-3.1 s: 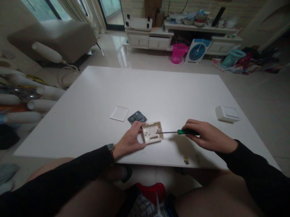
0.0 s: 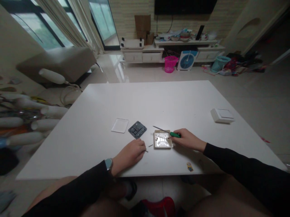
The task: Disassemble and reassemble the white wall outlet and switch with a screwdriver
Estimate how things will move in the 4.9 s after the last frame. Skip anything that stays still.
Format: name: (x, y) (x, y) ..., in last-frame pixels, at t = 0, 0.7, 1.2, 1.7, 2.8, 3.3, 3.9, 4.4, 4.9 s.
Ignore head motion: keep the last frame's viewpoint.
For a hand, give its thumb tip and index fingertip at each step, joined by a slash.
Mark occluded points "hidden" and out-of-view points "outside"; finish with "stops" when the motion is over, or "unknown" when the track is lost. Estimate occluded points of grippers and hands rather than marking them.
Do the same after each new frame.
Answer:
green-handled screwdriver: (170, 133) (176, 127) (176, 128) (176, 129) (176, 129) stops
dark-framed white socket module: (137, 130) (139, 130) (138, 128) (137, 130) (142, 135) stops
small metal screw: (146, 151) (137, 157) stops
left hand: (144, 152)/(145, 155) (139, 140)/(139, 127) (138, 134)/(138, 125) (131, 128)/(138, 127) (141, 146)/(142, 130) (132, 150)/(142, 130) (135, 148)/(143, 130) (137, 145)/(142, 130) (139, 146)/(145, 131)
right hand: (171, 138)/(176, 142) (176, 130)/(182, 135) (176, 131)/(183, 136) (176, 132)/(182, 137) (177, 133)/(182, 137) (177, 134)/(181, 138) stops

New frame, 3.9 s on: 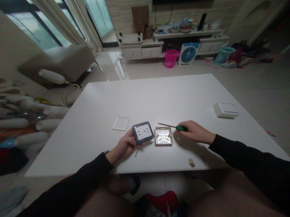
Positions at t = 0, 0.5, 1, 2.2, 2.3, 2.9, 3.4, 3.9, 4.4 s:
green-handled screwdriver: (176, 127) (176, 128) (176, 127) (175, 129) (175, 129) (176, 130) (180, 146) (174, 158) (176, 139)
dark-framed white socket module: (143, 133) (143, 132) (144, 133) (150, 144) (151, 146) (156, 148) (160, 147) (162, 149) (166, 134)
left hand: (135, 145)/(143, 127) (137, 142)/(143, 127) (140, 143)/(145, 128) (150, 152)/(150, 140) (150, 153)/(151, 141) (153, 155)/(152, 142) (157, 153)/(157, 142) (160, 154)/(162, 142) (152, 141)/(151, 132)
right hand: (178, 131)/(183, 135) (178, 131)/(183, 135) (178, 132)/(183, 135) (177, 133)/(182, 136) (177, 133)/(182, 136) (177, 134)/(181, 137) (173, 150)/(169, 137) (173, 161)/(162, 143) (173, 142)/(169, 130)

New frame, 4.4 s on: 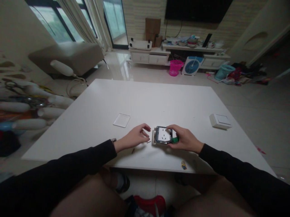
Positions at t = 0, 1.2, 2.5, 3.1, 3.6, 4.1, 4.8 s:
green-handled screwdriver: (172, 141) (168, 141) (168, 135) (170, 129) (173, 125) (174, 124) (179, 129)
dark-framed white socket module: (164, 135) (161, 135) (159, 139) stops
small metal screw: (149, 142) (149, 142) (149, 142) (148, 141) (148, 136) (150, 133) (154, 137)
left hand: (150, 140)/(150, 132) (148, 149)/(158, 144) (144, 145)/(146, 142) (145, 141)/(144, 143) (146, 137)/(148, 138) (149, 136)/(151, 133) (154, 138)/(152, 134)
right hand: (169, 144)/(167, 132) (166, 145)/(163, 134) (168, 138)/(165, 130) (178, 135)/(173, 129) (178, 131)/(175, 126) (180, 130)/(183, 124) (187, 124)/(192, 119)

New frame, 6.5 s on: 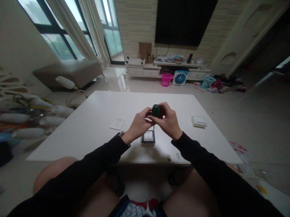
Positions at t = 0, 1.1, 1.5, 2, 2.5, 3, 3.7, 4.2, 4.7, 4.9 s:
green-handled screwdriver: (155, 115) (134, 120) (133, 122) (133, 122) (135, 124) (134, 124) (132, 124) (134, 124) stops
dark-framed white socket module: (148, 136) (134, 140) stops
left hand: (158, 121)/(157, 115) (139, 124)/(137, 120) (137, 127)/(136, 122) (137, 126)/(136, 121) (137, 128)/(137, 123) (137, 128)/(136, 124) (137, 127)/(135, 124) (138, 128)/(137, 125) stops
right hand: (147, 116)/(156, 110) (136, 149)/(138, 132) (136, 148)/(138, 134) (135, 149)/(137, 134) (135, 150)/(137, 135) (135, 150)/(137, 134) (136, 148)/(140, 132) stops

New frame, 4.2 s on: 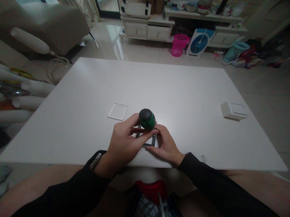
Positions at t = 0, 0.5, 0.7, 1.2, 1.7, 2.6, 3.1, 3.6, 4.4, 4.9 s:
green-handled screwdriver: (148, 122) (149, 123) (150, 124) (151, 124) (151, 123) (152, 123) (149, 122) (152, 121) (153, 121) (152, 127)
left hand: (157, 130)/(154, 124) (157, 130)/(153, 123) (158, 132)/(154, 124) (158, 133)/(155, 123) (156, 131)/(155, 123) (155, 130)/(156, 123) (154, 131)/(156, 117) (157, 129)/(155, 123) (156, 129)/(158, 121) (161, 133)/(161, 122)

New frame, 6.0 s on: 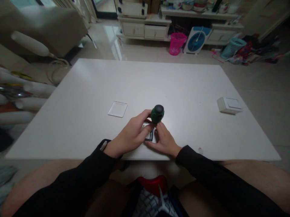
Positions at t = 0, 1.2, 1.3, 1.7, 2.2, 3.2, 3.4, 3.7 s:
green-handled screwdriver: (156, 118) (152, 119) (154, 117) (148, 120) (148, 119) (147, 121) (151, 115) (148, 121)
left hand: (154, 125)/(158, 120) (156, 124)/(156, 121) (154, 123)/(157, 118) (158, 125)/(155, 120) (154, 126)/(157, 116) (158, 126)/(156, 113) (154, 123)/(155, 110) (157, 126)/(156, 114)

